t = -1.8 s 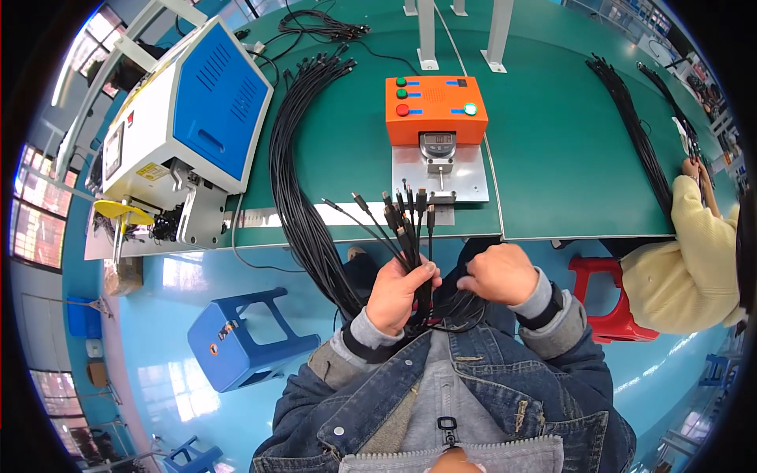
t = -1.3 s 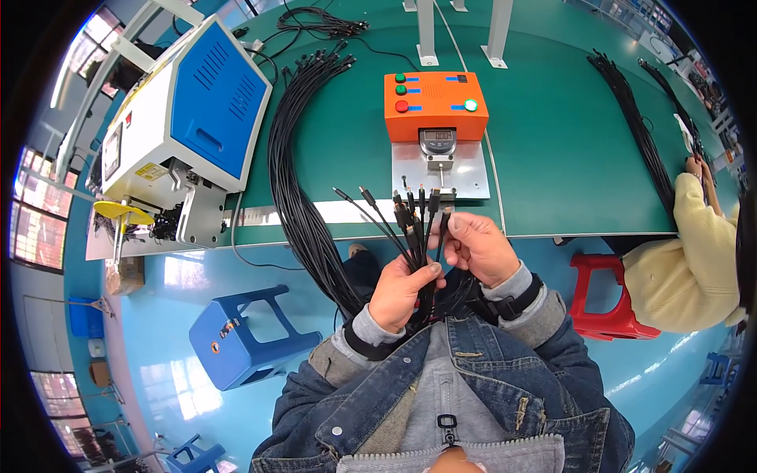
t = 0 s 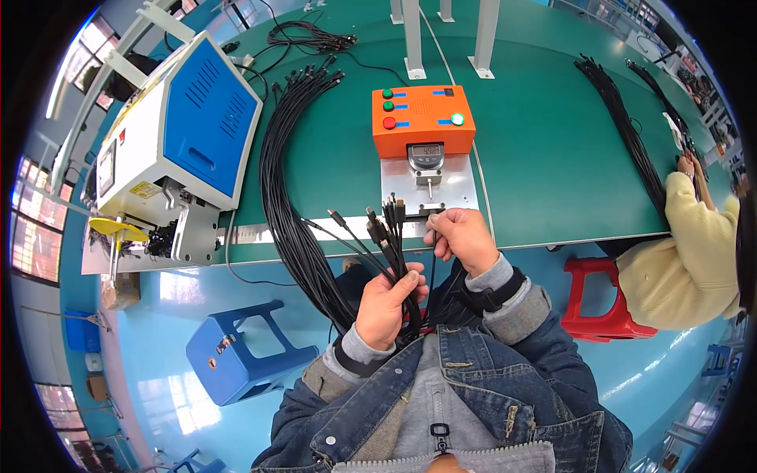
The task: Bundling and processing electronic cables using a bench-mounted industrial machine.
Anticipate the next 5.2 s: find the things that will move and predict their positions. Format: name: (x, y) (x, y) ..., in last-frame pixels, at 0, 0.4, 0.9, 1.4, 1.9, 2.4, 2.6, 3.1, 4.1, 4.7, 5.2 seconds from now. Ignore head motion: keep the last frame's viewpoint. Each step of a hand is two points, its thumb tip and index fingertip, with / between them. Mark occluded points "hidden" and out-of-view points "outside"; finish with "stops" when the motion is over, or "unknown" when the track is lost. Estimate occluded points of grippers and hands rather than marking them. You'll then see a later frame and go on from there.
right hand: (432, 220)/(430, 232) (431, 219)/(431, 233) (442, 295)/(452, 293) (422, 235)/(420, 241) (442, 213)/(429, 216) (439, 231)/(428, 236) (438, 228)/(427, 237) (436, 223)/(427, 236) (434, 218)/(424, 232) (448, 229)/(449, 222) (436, 223)/(430, 235)

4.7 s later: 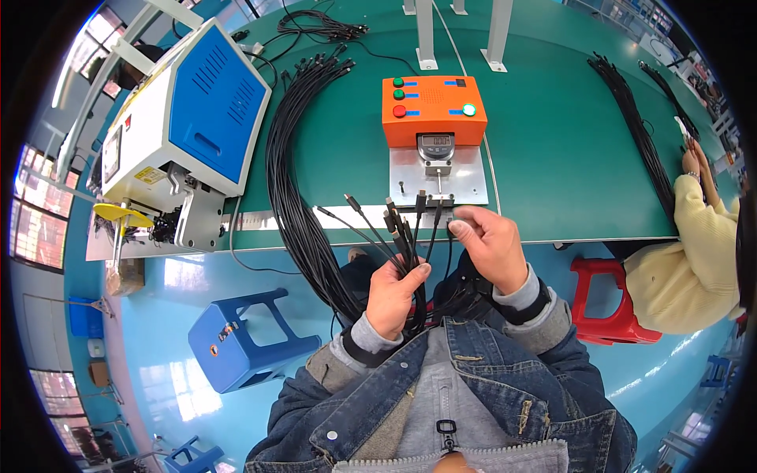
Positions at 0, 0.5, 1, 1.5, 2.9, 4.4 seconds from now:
right hand: (458, 221)/(459, 214) (446, 214)/(439, 227) (442, 215)/(439, 230) (440, 208)/(437, 226) (442, 224)/(432, 235) (455, 234)/(459, 229)

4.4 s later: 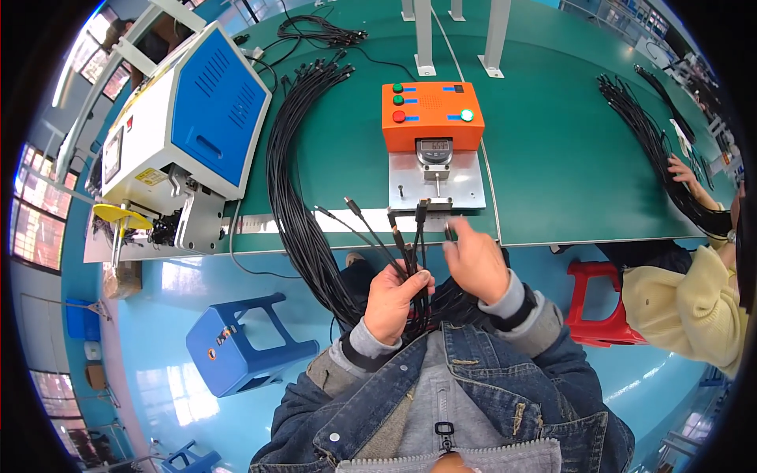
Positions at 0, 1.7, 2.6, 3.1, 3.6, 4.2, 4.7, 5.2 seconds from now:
right hand: (451, 238)/(455, 232) (440, 214)/(431, 227) (440, 245)/(443, 245) (429, 257)/(427, 266) (442, 219)/(437, 232) unknown

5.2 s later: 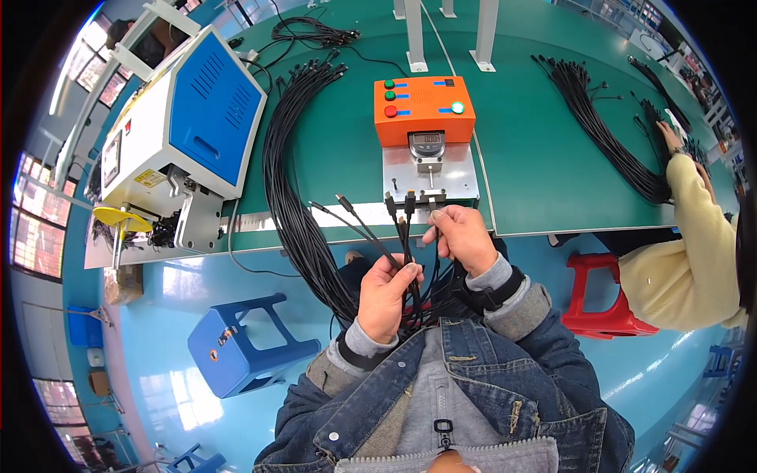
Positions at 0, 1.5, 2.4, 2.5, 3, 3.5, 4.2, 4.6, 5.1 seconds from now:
right hand: (436, 213)/(430, 225) (435, 205)/(431, 221) (430, 229)/(426, 241) (435, 219)/(429, 233) (438, 206)/(433, 219) (437, 204)/(432, 217) (431, 221)/(426, 227) (433, 214)/(428, 221) (436, 209)/(432, 220)

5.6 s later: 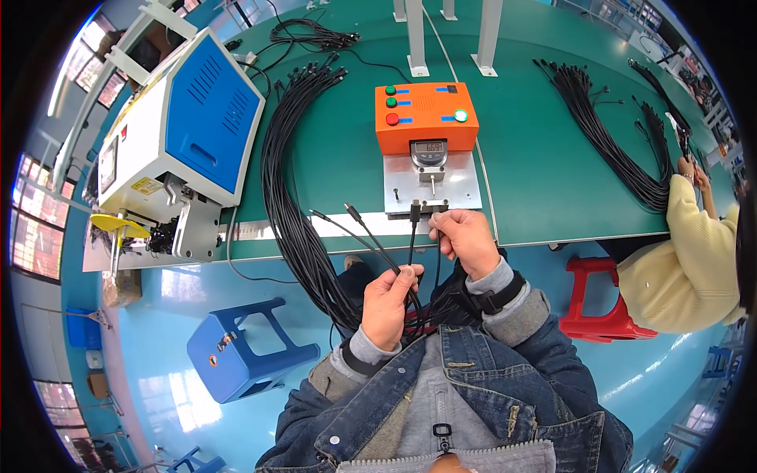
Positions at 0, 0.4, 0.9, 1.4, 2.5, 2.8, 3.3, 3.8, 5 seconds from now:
left hand: (409, 272)/(416, 269) (409, 271)/(411, 267) (423, 276)/(426, 273) (411, 272)/(418, 267) (397, 269)/(400, 270) (402, 270)/(403, 270) (436, 281)/(435, 283) (419, 273)/(421, 275) (407, 272)/(419, 273)

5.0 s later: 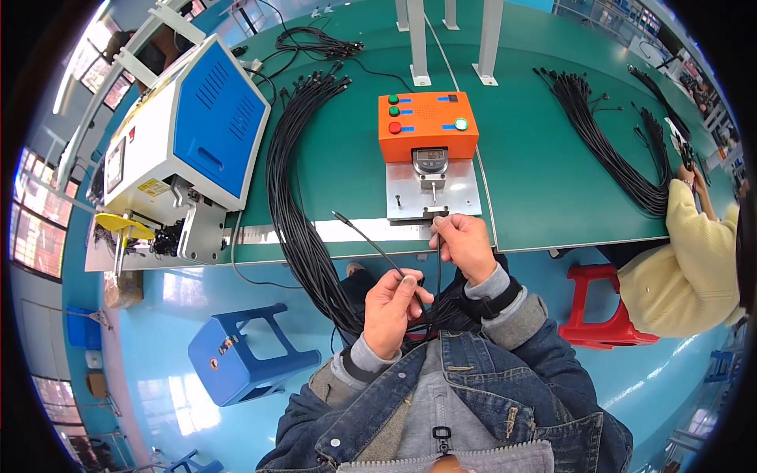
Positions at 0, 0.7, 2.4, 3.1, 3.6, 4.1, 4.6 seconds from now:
bundle of long black cables: (307, 261) (310, 267) (312, 266) (315, 261) (295, 286) (319, 310) (424, 300)
left hand: (408, 276)/(420, 277) (455, 311)/(462, 318) (300, 280)/(312, 279) (345, 280)/(330, 269) (329, 314)/(321, 310) (372, 405)/(356, 389) (326, 374)/(316, 353)
right hand: (437, 219)/(433, 234) (446, 220)/(436, 243) (434, 227)/(431, 240) (454, 262)/(460, 278) (420, 264)/(419, 252) (303, 69)/(265, 115) unknown

